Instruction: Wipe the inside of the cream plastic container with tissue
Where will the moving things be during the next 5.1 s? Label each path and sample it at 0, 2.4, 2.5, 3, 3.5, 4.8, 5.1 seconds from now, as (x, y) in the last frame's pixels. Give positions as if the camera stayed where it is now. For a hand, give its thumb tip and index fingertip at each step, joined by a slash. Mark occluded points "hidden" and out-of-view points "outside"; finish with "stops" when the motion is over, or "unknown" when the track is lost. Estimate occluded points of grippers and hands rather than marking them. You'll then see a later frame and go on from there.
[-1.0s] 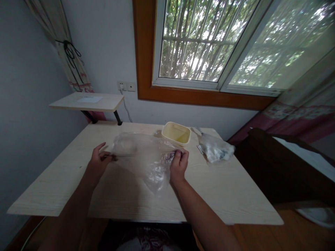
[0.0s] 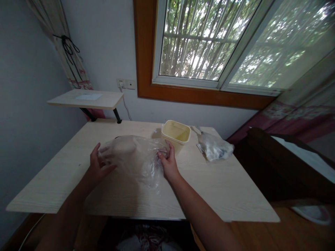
empty clear plastic bag: (135, 160) (122, 149) (125, 150) (125, 162) (123, 176) (124, 176) (118, 177)
left hand: (116, 167)/(102, 145) (98, 147)/(78, 133) (102, 149)/(80, 132) (92, 139)/(82, 128) (99, 157)/(95, 155) (106, 166)/(104, 153) (85, 164)/(84, 157)
right hand: (159, 153)/(165, 142) (156, 161)/(154, 157) (161, 155)/(160, 153) (158, 152)/(159, 150) (157, 154)/(158, 146) stops

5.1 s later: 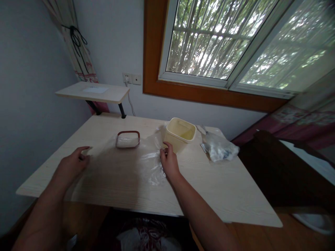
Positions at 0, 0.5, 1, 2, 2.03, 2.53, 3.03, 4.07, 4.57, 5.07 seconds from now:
empty clear plastic bag: (121, 171) (125, 172) (125, 175) (126, 173) (126, 173) (125, 172) (108, 159) (98, 160) (92, 157) (85, 154)
left hand: (90, 156)/(89, 149) (131, 153)/(133, 144) (141, 161)/(142, 149) (116, 140)/(116, 134) (116, 139)/(117, 134) (116, 138)/(119, 131) (80, 136)/(76, 131) (105, 136)/(102, 132) unknown
right hand: (162, 150)/(163, 143) (159, 153)/(161, 143) (145, 163)/(145, 151) (145, 164)/(149, 151) (145, 164)/(149, 151) (148, 161)/(148, 150) (149, 160)/(146, 151) (147, 164)/(143, 157) stops

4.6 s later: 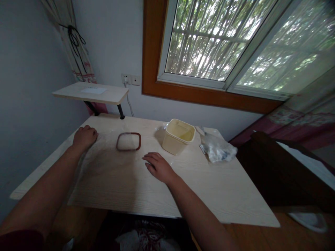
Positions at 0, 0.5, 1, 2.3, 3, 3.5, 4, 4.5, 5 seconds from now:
empty clear plastic bag: (89, 159) (81, 156) (73, 153) stops
red-brown rectangular rim ring: (129, 142) (129, 142) (129, 142) (130, 142) (112, 134) (110, 137) stops
right hand: (147, 165)/(142, 159) (147, 165)/(142, 158) (147, 165)/(142, 158) (147, 166)/(142, 160) (147, 166)/(142, 161) (149, 164)/(143, 160) (170, 164)/(162, 159) (206, 140)/(208, 134) (186, 141)/(182, 136)

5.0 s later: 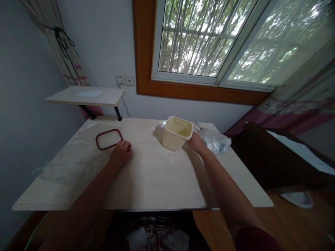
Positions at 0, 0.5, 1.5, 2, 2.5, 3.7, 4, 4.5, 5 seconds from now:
cream plastic container: (177, 133) (152, 140) (146, 138) (148, 134) stops
tied bag of white tissues: (215, 140) (215, 140) (215, 140) (221, 142) hidden (178, 149) (180, 155) (179, 159) (179, 159)
left hand: (130, 148)/(131, 148) (132, 147)/(134, 141) (131, 147)/(134, 141) (131, 147)/(133, 142) (131, 148)/(133, 143) (156, 162)/(163, 156) (170, 153)/(174, 148) (176, 144)/(177, 139) (173, 147)/(174, 145)
right hand: (185, 137)/(181, 132) (162, 153)/(162, 143) (192, 135)/(193, 131) (203, 136)/(208, 132) unknown

